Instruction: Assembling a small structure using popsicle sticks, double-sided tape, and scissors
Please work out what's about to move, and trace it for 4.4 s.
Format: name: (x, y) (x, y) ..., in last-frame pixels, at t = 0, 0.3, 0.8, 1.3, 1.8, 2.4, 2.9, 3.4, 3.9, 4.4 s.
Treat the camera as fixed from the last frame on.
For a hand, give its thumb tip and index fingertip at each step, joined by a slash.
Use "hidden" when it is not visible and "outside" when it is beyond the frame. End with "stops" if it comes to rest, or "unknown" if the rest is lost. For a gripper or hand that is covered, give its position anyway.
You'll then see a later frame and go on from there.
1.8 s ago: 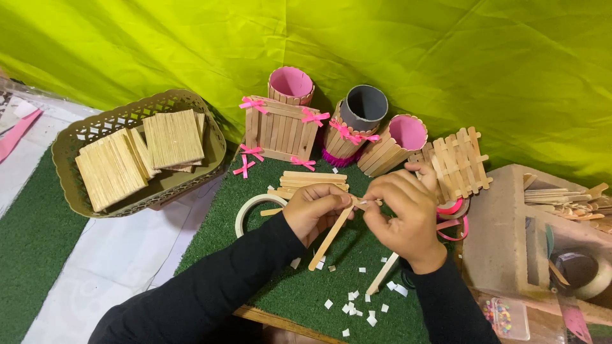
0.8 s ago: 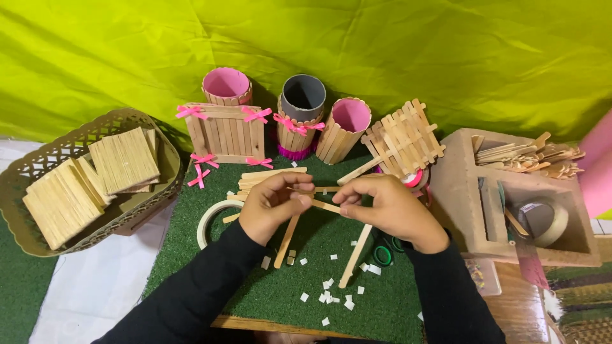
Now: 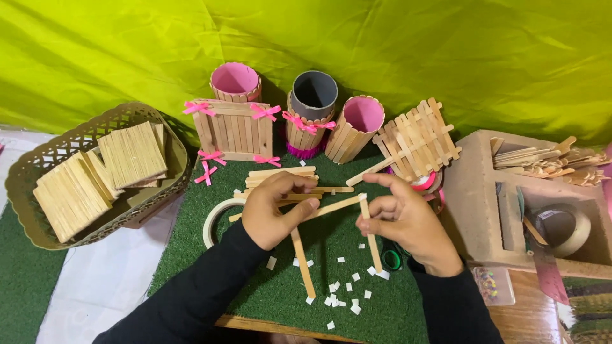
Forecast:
U-shaped popsicle stick frame: (331, 207) (325, 222) (325, 219) (302, 234) stops
left hand: (316, 204)/(314, 187) (321, 226)/(323, 215) (325, 226)/(329, 216) (325, 227)/(329, 220) (325, 227)/(329, 223) (324, 227)/(330, 223) (325, 224)/(330, 220) stops
right hand: (358, 229)/(365, 174) (339, 248)/(339, 190) (341, 236)/(337, 192) (337, 213)/(338, 218) (337, 215)/(336, 219) (337, 214)/(336, 222) (337, 210)/(334, 211) (339, 208)/(335, 209) (335, 211)/(334, 214) (335, 212)/(336, 220)

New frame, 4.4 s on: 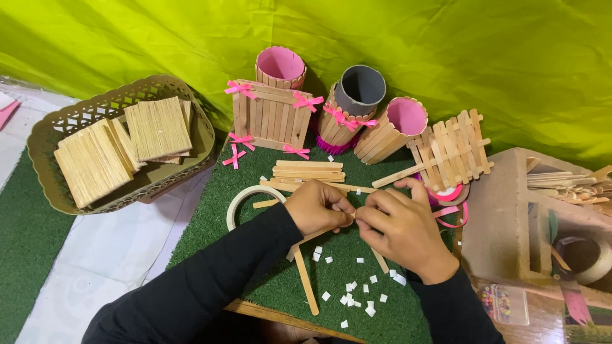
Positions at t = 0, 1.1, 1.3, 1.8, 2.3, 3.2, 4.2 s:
right hand: (365, 212)/(366, 220) (363, 210)/(364, 216) (359, 212)/(365, 216) (350, 215)/(354, 217) (352, 224)/(354, 214) (358, 217)/(363, 219) (365, 211)/(365, 216)

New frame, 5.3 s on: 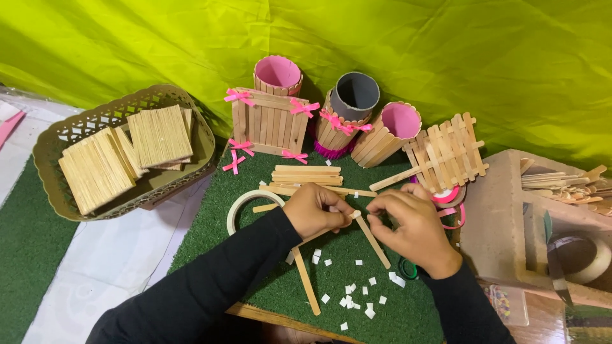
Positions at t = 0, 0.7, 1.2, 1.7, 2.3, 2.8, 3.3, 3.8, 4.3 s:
U-shaped popsicle stick frame: (323, 231) (323, 232) (322, 230) (323, 230) (325, 230) (330, 223) stops
right hand: (371, 211)/(371, 212) (358, 202)/(361, 210) (369, 203)/(362, 212) (362, 206)/(363, 214) (366, 198)/(366, 201) (375, 202)/(368, 208) (375, 206)/(372, 206) (371, 210)/(370, 204) (375, 209)/(374, 198)

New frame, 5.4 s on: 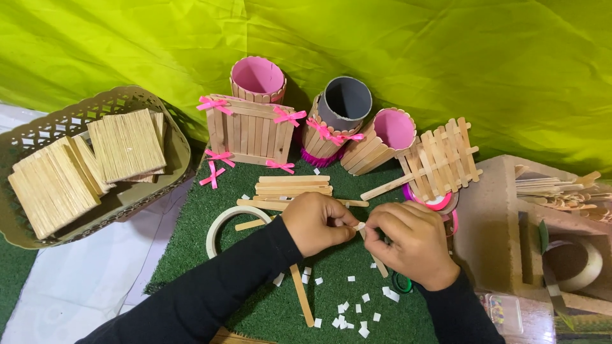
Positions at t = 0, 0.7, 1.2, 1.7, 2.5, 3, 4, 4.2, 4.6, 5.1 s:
U-shaped popsicle stick frame: (325, 244) (323, 239) (320, 228) (332, 222) (328, 228) (327, 232) stops
single popsicle stick with tape: (342, 203) (342, 203) (342, 203) (342, 203) (342, 203) (342, 203) (337, 200) (365, 179) (339, 203) (344, 217)
left hand: (348, 235)/(352, 233) (345, 231)/(351, 224) (342, 223)/(345, 219) (326, 209)/(328, 174) (284, 277)/(286, 244) (285, 279)/(286, 241) (280, 208)/(284, 187) (307, 199)/(311, 178) (310, 195)/(321, 185) (303, 227)/(307, 203)
right hand: (371, 228)/(375, 228) (370, 230)/(371, 238) (393, 236)/(404, 242) (381, 256)/(372, 250) (362, 276)/(366, 264) (359, 280)/(358, 270) (381, 205)/(379, 200) (387, 207)/(384, 196) (376, 214)/(366, 205) (381, 230)/(372, 222)

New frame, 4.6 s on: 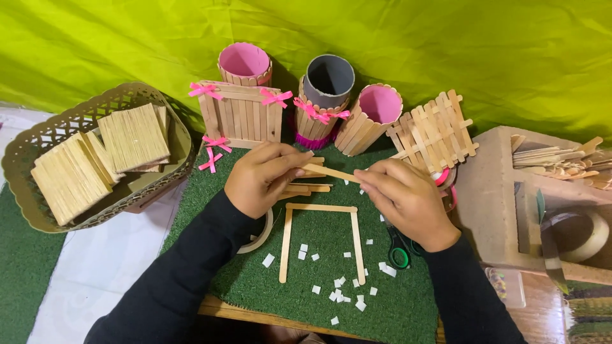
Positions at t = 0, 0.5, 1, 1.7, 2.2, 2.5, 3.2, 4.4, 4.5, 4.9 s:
single popsicle stick with tape: (332, 173) (337, 187) (371, 196) (366, 197) (366, 197) (362, 191) (364, 238) (359, 238) (364, 239) (368, 237)
left hand: (303, 167)/(312, 156) (297, 197)/(299, 174) (313, 216)/(317, 197) (335, 208)/(331, 205) (335, 207)/(333, 204) (338, 202)/(336, 203) (336, 208)/(340, 198) (350, 222)/(357, 210) (351, 223)/(358, 213) (335, 212)/(343, 200)
right hand: (366, 181)/(356, 173) (374, 197)/(364, 190) (379, 221)/(385, 216) (354, 247)/(358, 243) (375, 220)/(378, 217) (369, 201)/(374, 196) (367, 241)/(364, 216) (362, 248)/(360, 236) (362, 249)/(363, 238) (372, 238)/(368, 222)

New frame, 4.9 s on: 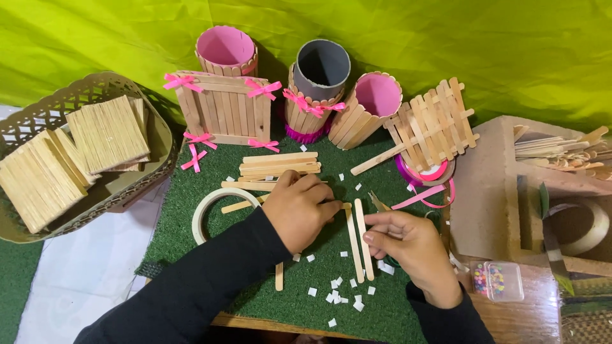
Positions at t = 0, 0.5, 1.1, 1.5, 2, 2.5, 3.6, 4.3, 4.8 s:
right hand: (368, 240)/(363, 222) (362, 239)/(358, 223) (361, 240)/(356, 222) (359, 242)/(354, 224) (361, 242)/(356, 221) (360, 242)/(356, 222) (348, 245)/(358, 214) (354, 236)/(356, 212) (355, 237)/(356, 212)

